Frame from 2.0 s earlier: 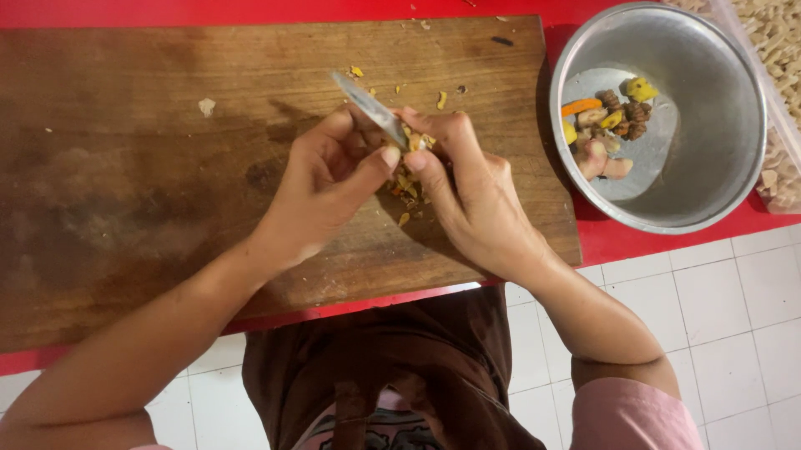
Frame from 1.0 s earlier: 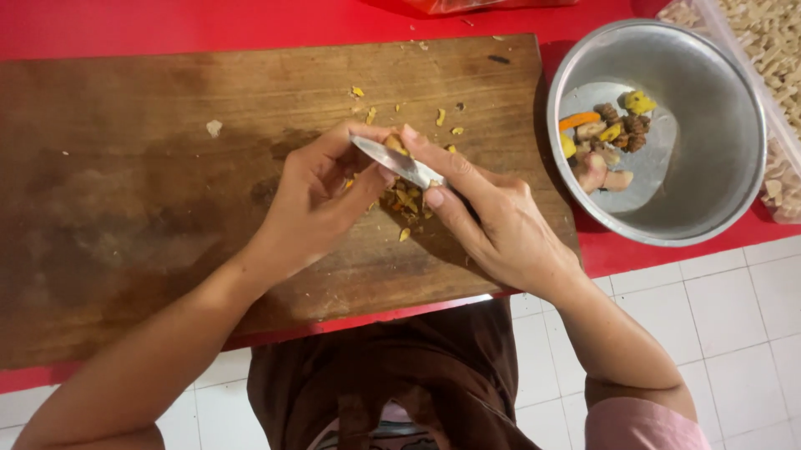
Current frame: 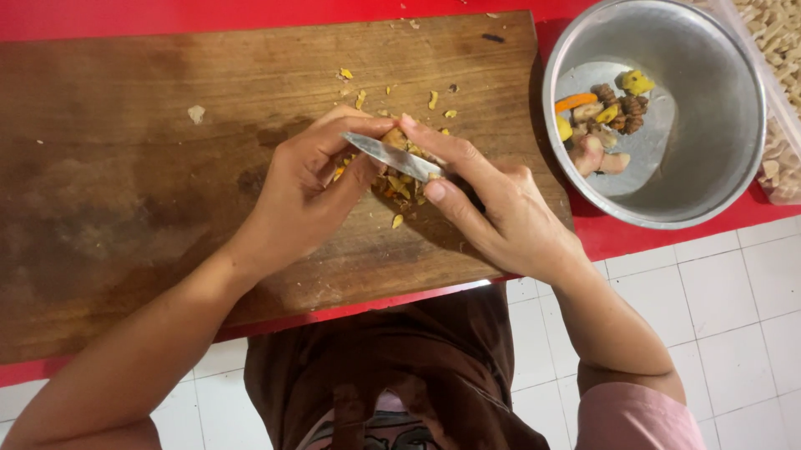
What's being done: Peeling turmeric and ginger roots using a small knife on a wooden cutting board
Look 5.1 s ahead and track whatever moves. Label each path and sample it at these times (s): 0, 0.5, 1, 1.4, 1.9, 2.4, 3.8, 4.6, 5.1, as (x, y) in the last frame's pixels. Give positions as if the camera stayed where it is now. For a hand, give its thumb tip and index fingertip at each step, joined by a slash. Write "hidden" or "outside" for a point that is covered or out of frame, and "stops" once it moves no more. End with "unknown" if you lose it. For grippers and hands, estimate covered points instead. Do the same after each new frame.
small paring knife: (400, 159) (383, 143) (393, 156) (397, 170) (375, 139) (410, 116) (373, 127) (384, 153) (382, 145)
small yellow ginger piece: (393, 139) (384, 129) (391, 139) (391, 149) (379, 125) (367, 111) (371, 110) (376, 123) (381, 124)
left hand: (378, 155)/(396, 132) (380, 155)/(393, 138) (379, 156)/(393, 132) (382, 162)/(398, 136) (380, 157)/(388, 144) (354, 127)/(374, 89) (363, 135)/(370, 113) (368, 149)/(379, 110) (379, 153)/(388, 116)
right hand: (432, 188)/(411, 130) (423, 174)/(406, 121) (430, 182)/(409, 121) (433, 194)/(414, 136) (416, 174)/(404, 122) (442, 160)/(427, 100) (408, 168)/(394, 126) (421, 186)/(402, 126) (413, 182)/(408, 129)

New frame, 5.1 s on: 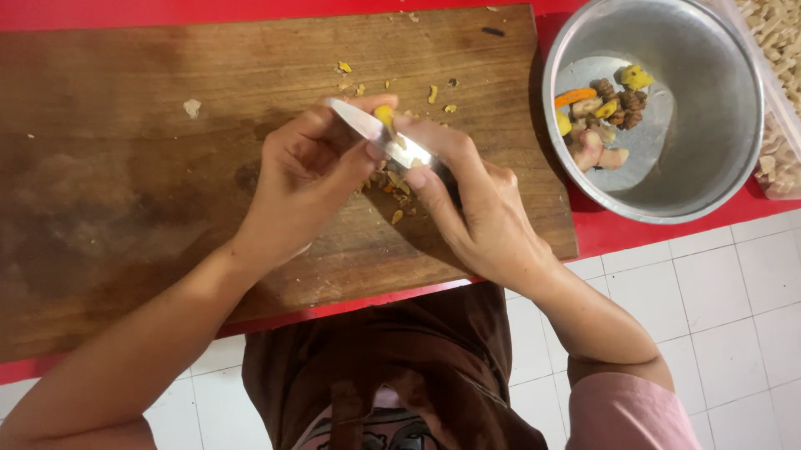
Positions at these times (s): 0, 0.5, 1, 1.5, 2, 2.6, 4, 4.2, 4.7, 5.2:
small paring knife: (384, 138) (374, 122) (398, 113) (385, 148) (371, 138) (376, 113) (388, 147) (381, 146) (369, 131) (384, 109)
small yellow ginger piece: (383, 116) (383, 114) (372, 113) (377, 109) (372, 109) hidden (378, 112) (375, 112) (376, 113) (383, 138)
left hand: (381, 146)/(389, 108) (381, 149)/(387, 115) (366, 126)/(380, 84) (363, 136)/(383, 88) (366, 143)/(374, 91) (365, 142)/(369, 108) (376, 139)/(386, 96) (369, 145)/(378, 99) (373, 147)/(381, 106) (387, 161)/(391, 137)
right hand: (416, 176)/(410, 122) (410, 163)/(398, 117) (430, 161)/(415, 99) (420, 181)/(400, 123) (414, 178)/(394, 131) (407, 161)/(398, 107) (421, 179)/(403, 121) (415, 178)/(398, 120) (406, 172)/(397, 127) (421, 150)/(410, 105)

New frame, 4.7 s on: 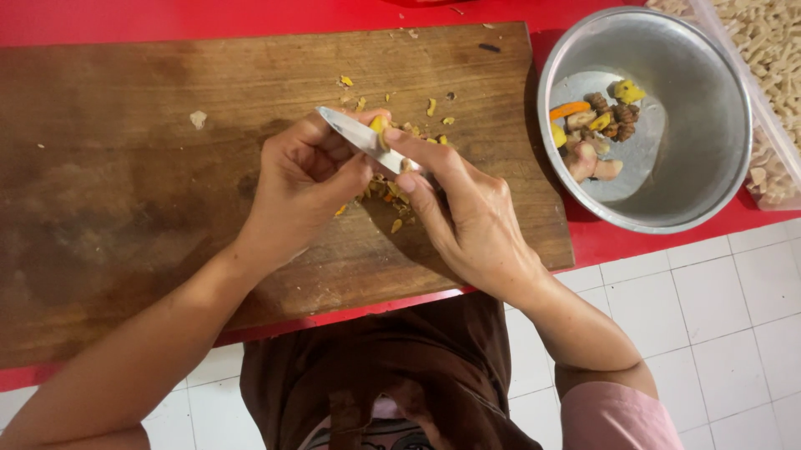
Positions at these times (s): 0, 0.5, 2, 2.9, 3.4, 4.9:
small paring knife: (372, 144) (386, 122) (382, 167) (384, 156) (380, 162) (368, 159)
small yellow ginger piece: (378, 126) (385, 150) (380, 131) (370, 128) (374, 139) (379, 139)
left hand: (375, 159)/(383, 120) (388, 172)/(392, 149) (368, 149)/(390, 116) (358, 143)/(388, 122) (367, 152)/(388, 160) (371, 146)/(386, 158)
right hand: (407, 183)/(398, 140) (422, 162)/(411, 119) (417, 197)/(402, 141) (416, 186)/(402, 128) (413, 190)/(395, 133) (405, 188)/(394, 121)

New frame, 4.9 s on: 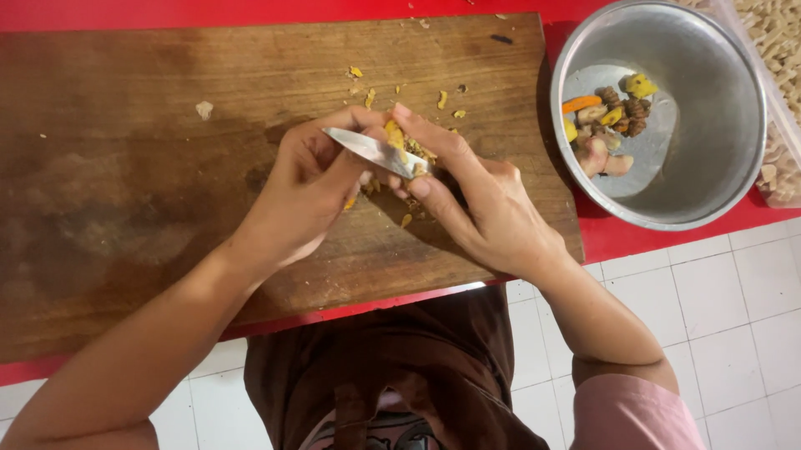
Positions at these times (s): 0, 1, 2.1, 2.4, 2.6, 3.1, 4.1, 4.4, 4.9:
small paring knife: (380, 154) (408, 123) (388, 163) (417, 121) (402, 147) (407, 118) (394, 136) (399, 111) (417, 124)
small yellow ginger piece: (393, 132) (396, 150) (396, 141) (401, 144) (395, 127) (393, 137) (390, 117) (401, 140) (373, 103)
left hand: (386, 140)/(400, 153) (404, 175)/(414, 142) (399, 164)/(431, 122) (403, 156)/(405, 186) (397, 147)/(408, 161) (396, 155)/(407, 174) (383, 143)/(416, 115) (392, 164)/(410, 165) (380, 130)/(392, 99)
right hand: (418, 183)/(407, 114) (441, 162)/(424, 113) (429, 189)/(413, 121) (455, 157)/(423, 107) (438, 178)/(426, 108) (438, 156)/(419, 104) (430, 169)/(408, 111) (437, 154)/(418, 103) (446, 158)/(423, 104)

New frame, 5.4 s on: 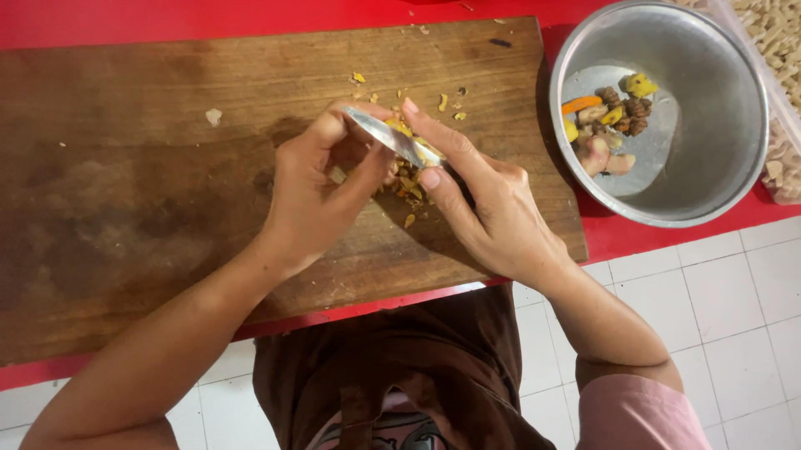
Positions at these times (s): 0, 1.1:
left hand: (389, 146)/(392, 123) (387, 137)/(405, 109)

